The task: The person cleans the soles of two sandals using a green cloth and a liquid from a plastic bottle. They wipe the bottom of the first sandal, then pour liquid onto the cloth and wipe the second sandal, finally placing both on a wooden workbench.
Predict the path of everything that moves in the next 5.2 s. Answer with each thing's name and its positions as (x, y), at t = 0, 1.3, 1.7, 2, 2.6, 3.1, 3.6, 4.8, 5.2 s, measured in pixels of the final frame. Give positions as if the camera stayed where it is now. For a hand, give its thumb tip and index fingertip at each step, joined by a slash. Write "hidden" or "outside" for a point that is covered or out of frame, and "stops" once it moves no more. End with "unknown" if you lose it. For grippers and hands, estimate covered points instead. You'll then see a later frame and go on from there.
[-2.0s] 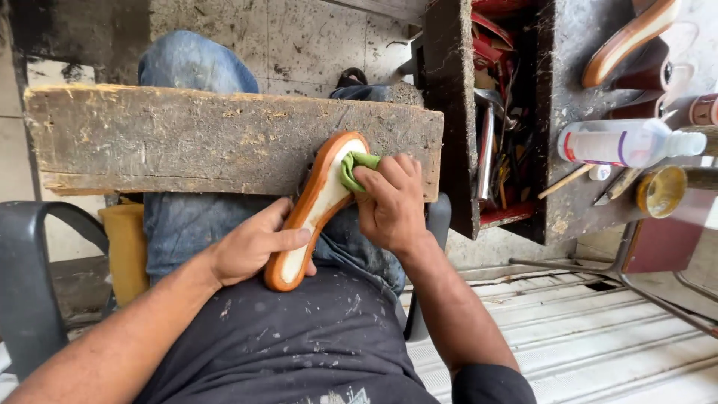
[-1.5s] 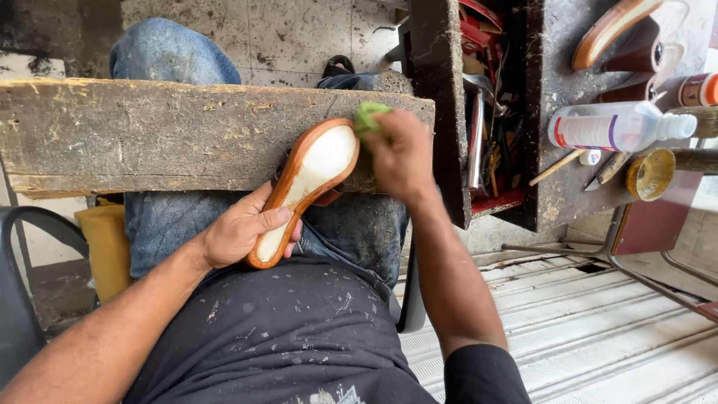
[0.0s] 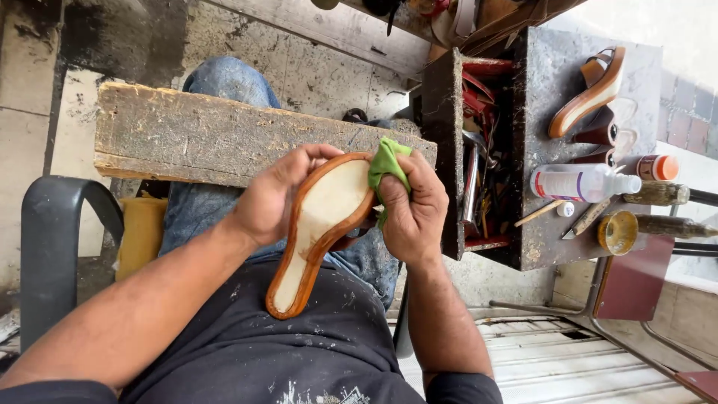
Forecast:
sandal with orange-rimmed white sole: (320, 230) (320, 237) (315, 213) (325, 220) (339, 221) (334, 221) (324, 228) (299, 222) (265, 208)
green cloth: (388, 163) (389, 148) (340, 218) (367, 199) (403, 159) (390, 136) (356, 146) (311, 277) (379, 258)
left hand: (307, 152)/(342, 151) (326, 157)/(353, 150) (302, 137)/(331, 126) (327, 142)/(346, 128) (359, 151)/(358, 132) (345, 142)/(363, 131) (344, 137)/(373, 148) (285, 145)/(310, 174) (215, 172)/(251, 126)
right hand: (385, 171)/(376, 167) (385, 152)/(387, 152) (346, 230)/(336, 236) (362, 207)/(362, 212) (398, 159)/(393, 165) (388, 155)/(384, 155) (355, 165)/(350, 166) (330, 269)/(315, 272) (382, 268)/(382, 272)

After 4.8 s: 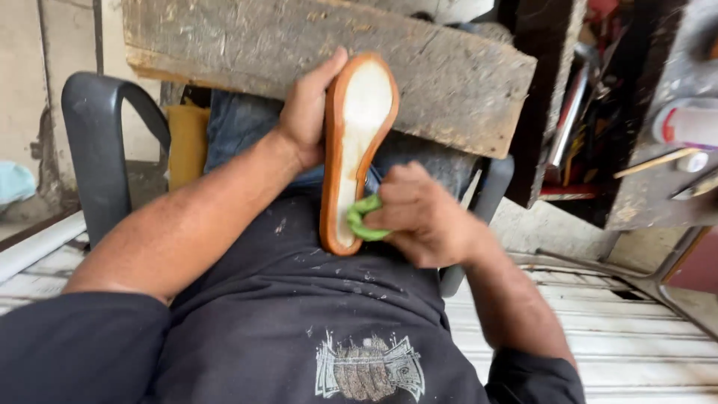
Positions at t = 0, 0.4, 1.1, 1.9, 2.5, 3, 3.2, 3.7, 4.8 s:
sandal with orange-rimmed white sole: (355, 151) (318, 133) (338, 106) (337, 109) (337, 119) (357, 126) (367, 130) (364, 112) (362, 114)
green cloth: (365, 219) (446, 205) (402, 71) (426, 28) (385, 74) (384, 70) (396, 66) (392, 92) (357, 150)
left hand: (344, 51)/(372, 92) (257, 79)/(305, 16) (334, 171)/(311, 78) (329, 174)/(309, 84) (336, 176)/(310, 86) (374, 165)/(359, 69) (380, 154)/(362, 86) (389, 154)/(365, 62) (372, 163)/(351, 74)
right hand: (388, 213)/(369, 214) (450, 218)/(447, 221) (405, 94)/(396, 105) (432, 52)/(410, 47) (386, 86)/(377, 81) (380, 107)/(359, 104) (413, 110)/(377, 109) (393, 114)/(387, 118) (383, 148)/(361, 151)

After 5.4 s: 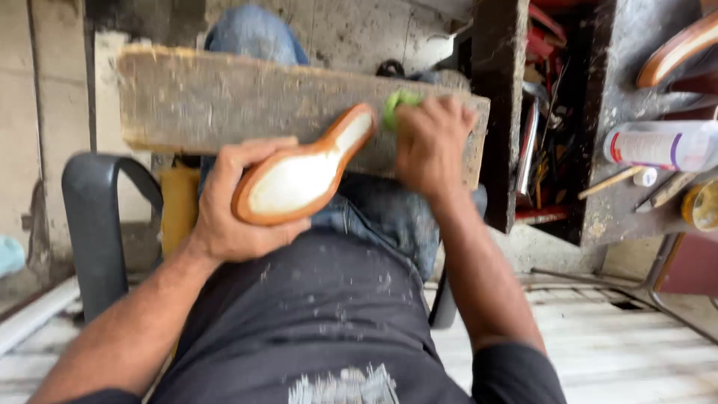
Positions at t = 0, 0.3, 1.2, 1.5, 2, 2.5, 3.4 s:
sandal with orange-rimmed white sole: (306, 171) (307, 174) (307, 182) (311, 180) stops
green cloth: (399, 109) (391, 113) (364, 114) (382, 148) (343, 173) (370, 181) (368, 163)
left hand: (308, 233)/(271, 156) (304, 237)/(268, 164) (308, 237)/(274, 166) (308, 239)/(275, 167) (309, 241)/(270, 171) (307, 242)/(272, 167) (311, 244)/(277, 171)
right hand: (401, 137)/(380, 143) (397, 140)/(379, 144) (373, 130)/(359, 123) (388, 156)/(385, 170) (372, 185)/(375, 192) (374, 193)/(368, 191) (366, 181)/(366, 181)

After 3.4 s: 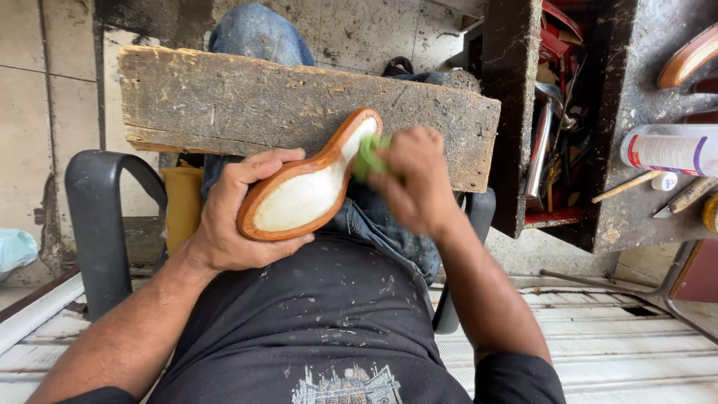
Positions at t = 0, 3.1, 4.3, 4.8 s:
sandal with orange-rimmed white sole: (312, 181) outside stops
green cloth: (371, 157) (468, 201) (479, 229) outside
brown hollow wedge sole: hidden outside (389, 95) (351, 97)
left hand: (311, 240)/(275, 165) outside (349, 142)/(340, 114) (350, 164)/(340, 147)
right hand: (369, 176)/(369, 176) (467, 205)/(455, 213) (490, 238)/(475, 241) outside

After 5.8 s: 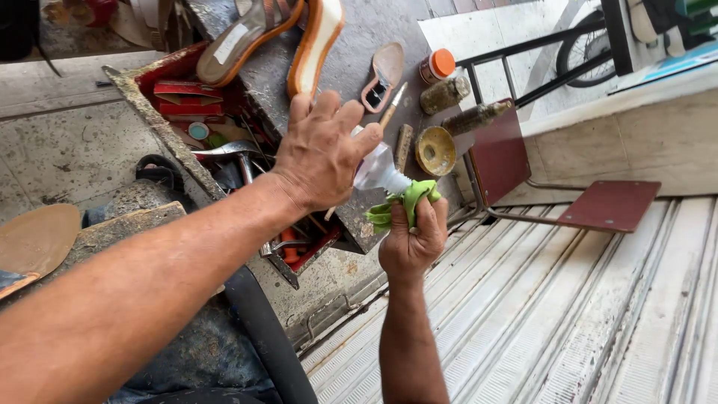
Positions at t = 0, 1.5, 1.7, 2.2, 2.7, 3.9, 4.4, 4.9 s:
green cloth: (406, 204) (396, 215) (387, 233) (131, 299) (13, 275) outside outside outside
brown hollow wedge sole: (28, 252) (28, 252) (28, 252) (28, 252) (10, 295) outside outside outside
clear plastic bottle: (375, 166) (363, 146) (351, 131) (341, 149) stops
left hand: (352, 148)/(369, 137) (350, 170)/(353, 126) (354, 169)/(331, 110) outside outside outside outside outside
right hand: (399, 202)/(409, 192) (420, 202)/(414, 191) (408, 220)/(402, 205) (126, 302)/(115, 293) (15, 291)/(20, 286) outside outside outside

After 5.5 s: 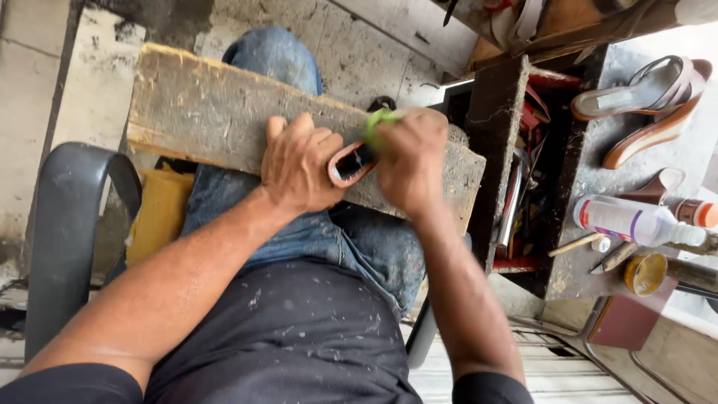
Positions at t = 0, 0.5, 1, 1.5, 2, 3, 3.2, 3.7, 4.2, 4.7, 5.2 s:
green cloth: (381, 126) (352, 191) (342, 181) (397, 146) (342, 191) (436, 137) (371, 183) (394, 136) (399, 141) (333, 225) (404, 157)
brown hollow wedge sole: (361, 157) (385, 142) (387, 142) (380, 146) (388, 142) (405, 146) (409, 142) (390, 155) (382, 163) (405, 145) (377, 191)
left hand: (347, 165)/(331, 159) (351, 171)/(331, 161) (346, 163)/(331, 162) (344, 180)/(331, 163) (339, 172)/(328, 161) (363, 176)/(354, 160) (363, 174)/(353, 159) (364, 176)/(354, 159) (376, 162)/(365, 158) (363, 177)/(354, 159) (363, 211)/(354, 191)
right hand: (382, 133)/(370, 141) (355, 204)/(352, 204) (348, 194)/(336, 195) (397, 157)/(394, 160) (338, 206)/(338, 208) (426, 144)/(431, 141) (366, 199)/(366, 197) (386, 145)/(384, 150) (396, 154)/(396, 150) (334, 238)/(332, 240) (400, 168)/(400, 167)

